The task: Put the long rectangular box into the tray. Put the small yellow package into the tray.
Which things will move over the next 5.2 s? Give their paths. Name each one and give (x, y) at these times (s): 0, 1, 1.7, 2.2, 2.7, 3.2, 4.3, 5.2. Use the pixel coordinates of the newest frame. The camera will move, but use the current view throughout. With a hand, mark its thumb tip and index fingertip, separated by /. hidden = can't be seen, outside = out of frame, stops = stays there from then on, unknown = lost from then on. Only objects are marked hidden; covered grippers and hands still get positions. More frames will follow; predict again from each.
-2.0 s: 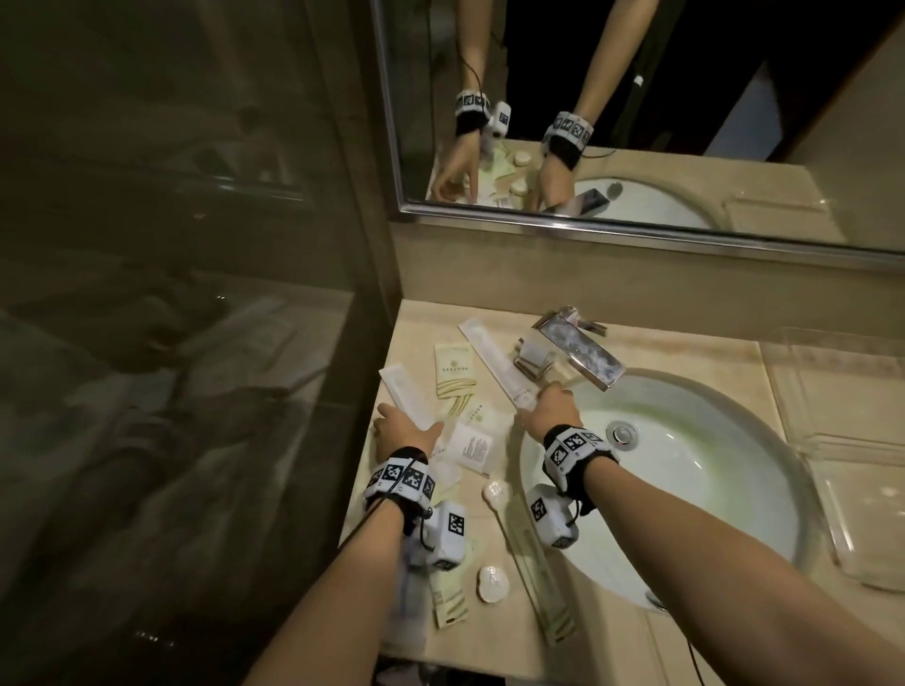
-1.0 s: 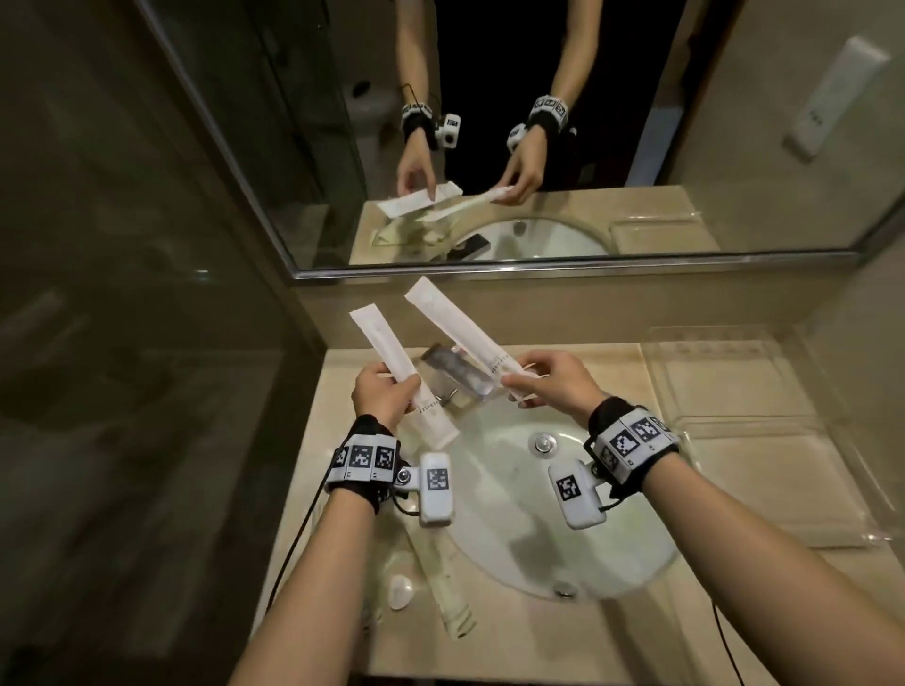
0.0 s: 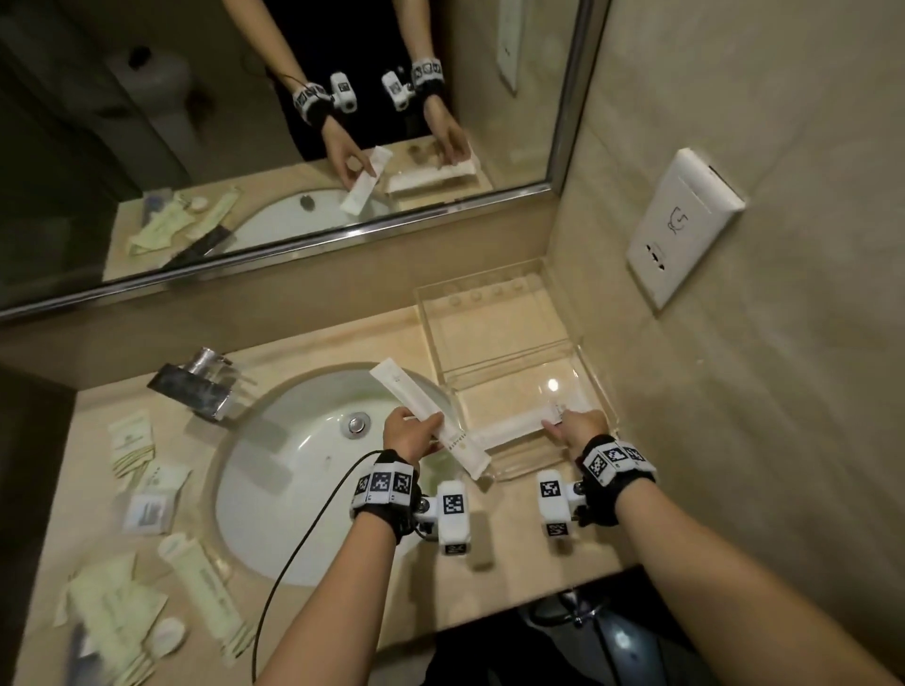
long white packet: (430, 417) (423, 415) (473, 398) (518, 441) (524, 441) (521, 442) hidden (512, 442)
long white packet: (523, 423) (528, 439) (519, 443) hidden hidden hidden hidden hidden
long yellow packet: (110, 625) (110, 625) (110, 625) (110, 625) (110, 625) (110, 625) (110, 625) (86, 626)
left hand: (440, 419)/(427, 414) (433, 420)/(421, 414) (472, 406)/(465, 408) (479, 445)/(481, 426) (481, 451)/(489, 432) (477, 444)/(483, 427) (115, 581)/(108, 578) (104, 601)/(73, 604)
right hand: (548, 418)/(566, 428) (524, 431)/(524, 430) (505, 404)/(503, 393) (559, 425)/(548, 423) (572, 412)/(555, 408) (564, 407)/(557, 404) (160, 496)/(165, 492) (164, 578)/(181, 528)

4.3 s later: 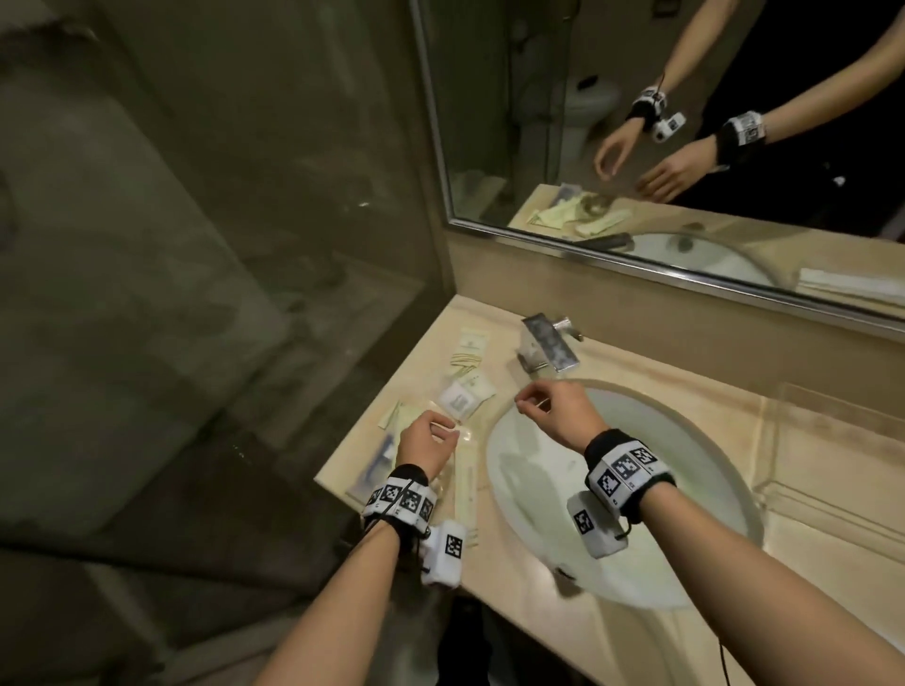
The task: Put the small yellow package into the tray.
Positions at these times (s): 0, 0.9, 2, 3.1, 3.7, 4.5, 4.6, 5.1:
long yellow packet: (465, 488) (463, 492) (600, 400) (843, 562) (849, 552) hidden hidden hidden
long yellow packet: (419, 441) (404, 447) (522, 407) (734, 511) (748, 498) (847, 531) (852, 534) (858, 560)
left hand: (455, 433)/(452, 428) (415, 435)/(399, 422) (534, 379)/(535, 364) (749, 490)/(744, 487) (748, 469)/(744, 470) (816, 544)/(857, 526) (810, 539)/(845, 516) (845, 538)/(841, 521)
right hand: (520, 404)/(520, 403) (451, 452)/(475, 429) (630, 373)/(628, 379) (838, 558)/(845, 588) (885, 534)/(877, 568) outside outside (887, 544)/(890, 542)

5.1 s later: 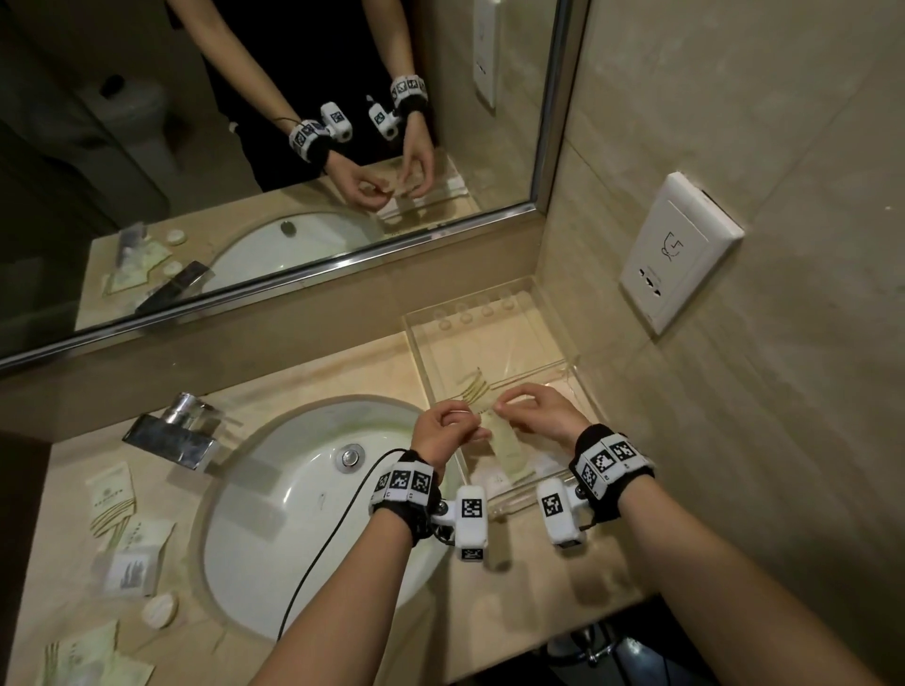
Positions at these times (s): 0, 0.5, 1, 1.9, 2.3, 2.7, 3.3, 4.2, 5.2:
long yellow packet: (495, 427) (496, 422) (498, 427) (435, 415) (466, 396) (501, 398) (507, 407) (513, 407) (489, 413)
left hand: (477, 422)/(470, 410) (455, 446)/(450, 438) (483, 425)/(463, 421) (422, 383)/(404, 380) (463, 388)/(465, 373) (500, 393)/(499, 382) (484, 428)/(491, 416) (465, 427)/(477, 420) (272, 520)/(273, 521)
right hand: (494, 409)/(497, 403) (524, 407)/(515, 413) (509, 414)/(497, 416) (507, 383)/(507, 376) (516, 388)/(521, 414) (527, 371)/(523, 386) (534, 407)/(557, 395) (548, 405)/(548, 411) (338, 449)/(342, 448)

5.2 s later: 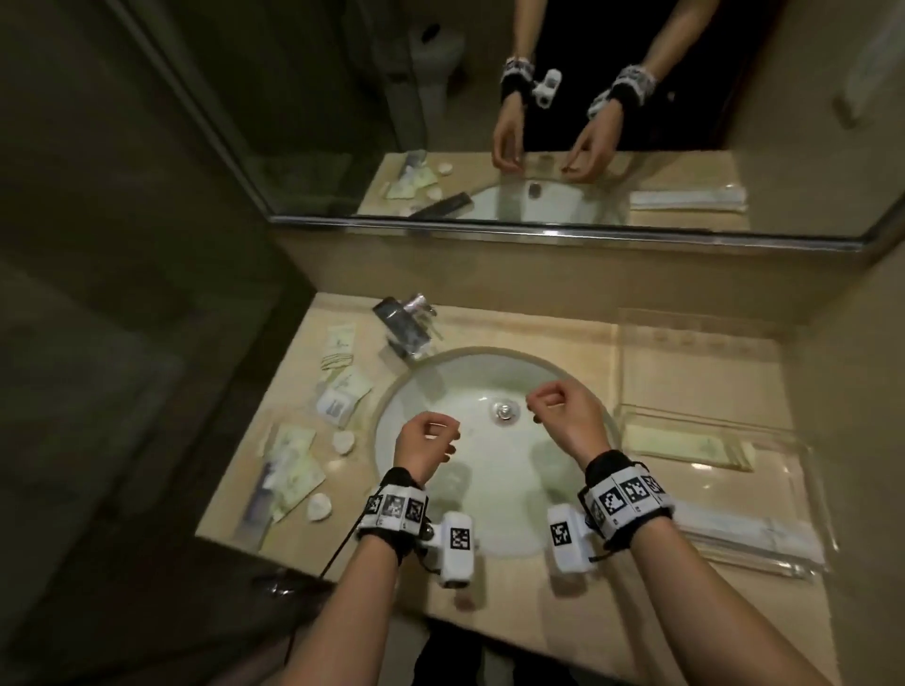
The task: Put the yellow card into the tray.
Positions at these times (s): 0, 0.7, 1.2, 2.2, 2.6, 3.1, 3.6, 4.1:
flat yellow striped sachet: (298, 484) (298, 484) (296, 487) (343, 395) (436, 356) (686, 448) (672, 473) (658, 473)
flat yellow striped sachet: (290, 444) (290, 444) (290, 444) (318, 433) (377, 399) (533, 430) (579, 435) (577, 428)
translucent razor bag: (263, 498) (254, 483) (261, 477) (256, 487) stops
left hand: (455, 424)/(453, 426) (268, 476)/(252, 470) (264, 482)/(239, 466) (306, 427)/(300, 424) (359, 368)/(353, 362) (533, 400)/(537, 399) (584, 434)/(574, 396) (580, 420)/(567, 401)
right hand: (531, 397)/(534, 398) (328, 431)/(336, 424) (281, 450)/(292, 426) (338, 402)/(353, 400) (431, 376)/(442, 371) (695, 452)/(709, 450) (693, 476)/(716, 464) (703, 474)/(710, 475)

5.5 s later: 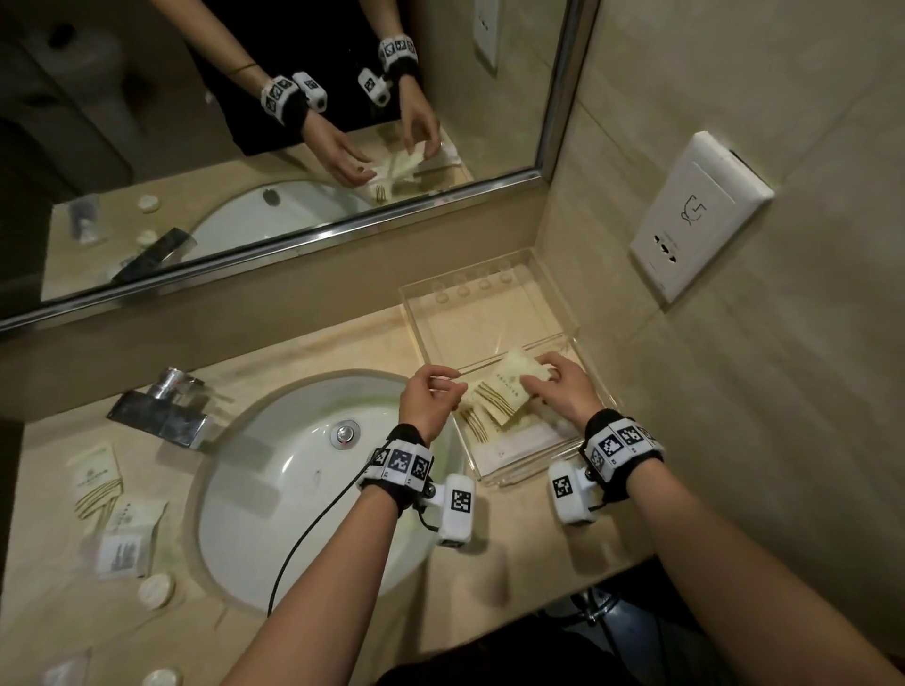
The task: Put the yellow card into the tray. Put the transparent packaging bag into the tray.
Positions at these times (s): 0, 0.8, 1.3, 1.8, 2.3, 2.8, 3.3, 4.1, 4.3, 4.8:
flat yellow striped sachet: (509, 385) (495, 415) (484, 418) stops
translucent razor bag: (65, 670) (65, 670) (65, 670) (65, 670) (65, 670) outside (54, 671) (128, 494) (225, 447) (401, 373)
small translucent bag with white contents: (122, 556) (122, 556) (122, 556) (122, 556) (122, 556) (114, 557) (94, 561) (206, 428) (318, 404) (494, 392)
left hand: (463, 388)/(458, 380) (465, 435)/(481, 424) (394, 423)/(405, 421) (207, 567)/(220, 561) (86, 643)/(90, 635) (73, 637)/(19, 638) (46, 681)/(19, 682) (88, 476)/(98, 478) (181, 423)/(191, 425) (363, 363)/(359, 364)
right hand: (518, 381)/(526, 368) (512, 408)/(530, 405) (457, 379)/(466, 380) (282, 488)/(291, 484) (157, 549)/(168, 540) (104, 573)/(117, 531) (100, 564)/(105, 551) (200, 406)/(213, 410) (318, 381)/(326, 383) (496, 357)/(500, 354)

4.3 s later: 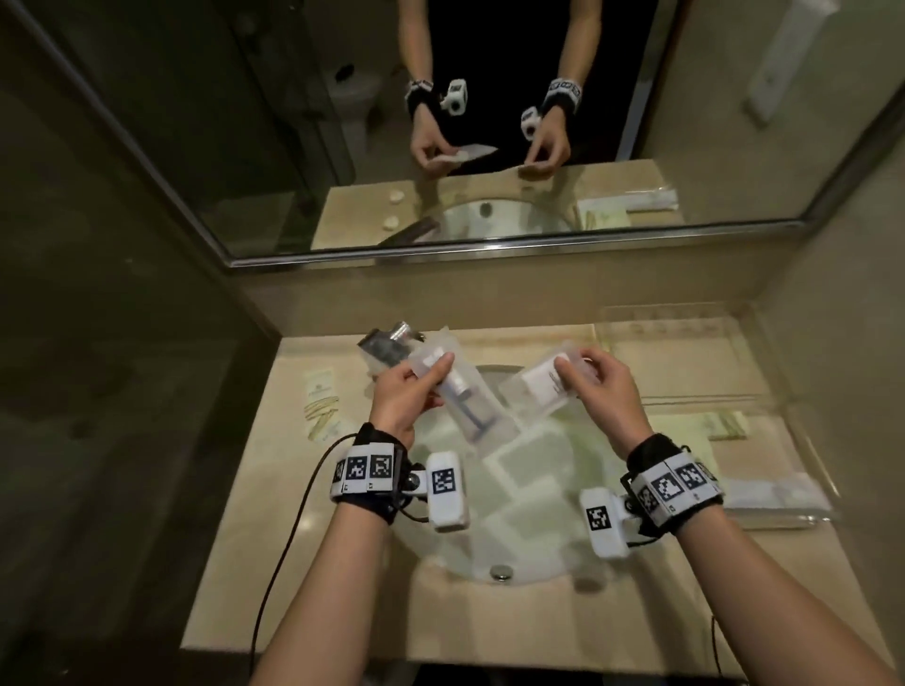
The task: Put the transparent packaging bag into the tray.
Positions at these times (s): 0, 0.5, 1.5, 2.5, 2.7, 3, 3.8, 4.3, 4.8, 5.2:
translucent razor bag: (462, 392) (631, 377) (705, 407) (700, 396) (700, 398) (687, 409) (759, 454) (762, 447) hidden hidden
small translucent bag with white contents: (543, 382) (709, 427) (758, 477) (744, 478) (740, 479) (748, 492) (795, 522) (779, 484) (762, 459) (747, 439)
left hand: (451, 358)/(446, 365) (600, 356)/(592, 357) (668, 380)/(658, 396) (683, 383)/(644, 373) (701, 404)/(651, 398) (695, 402)/(679, 401) (740, 449)/(729, 431) (734, 432)/(726, 426) (763, 448)/(756, 447) (743, 440)/(732, 432)
right hand: (560, 359)/(561, 364) (730, 391)/(728, 390) (766, 425)/(755, 412) (735, 419)/(732, 407) (737, 420)/(728, 408) (752, 433)/(745, 432) (818, 467)/(813, 470) (827, 454)/(819, 456) (807, 449)/(797, 439) (799, 439)/(790, 434)

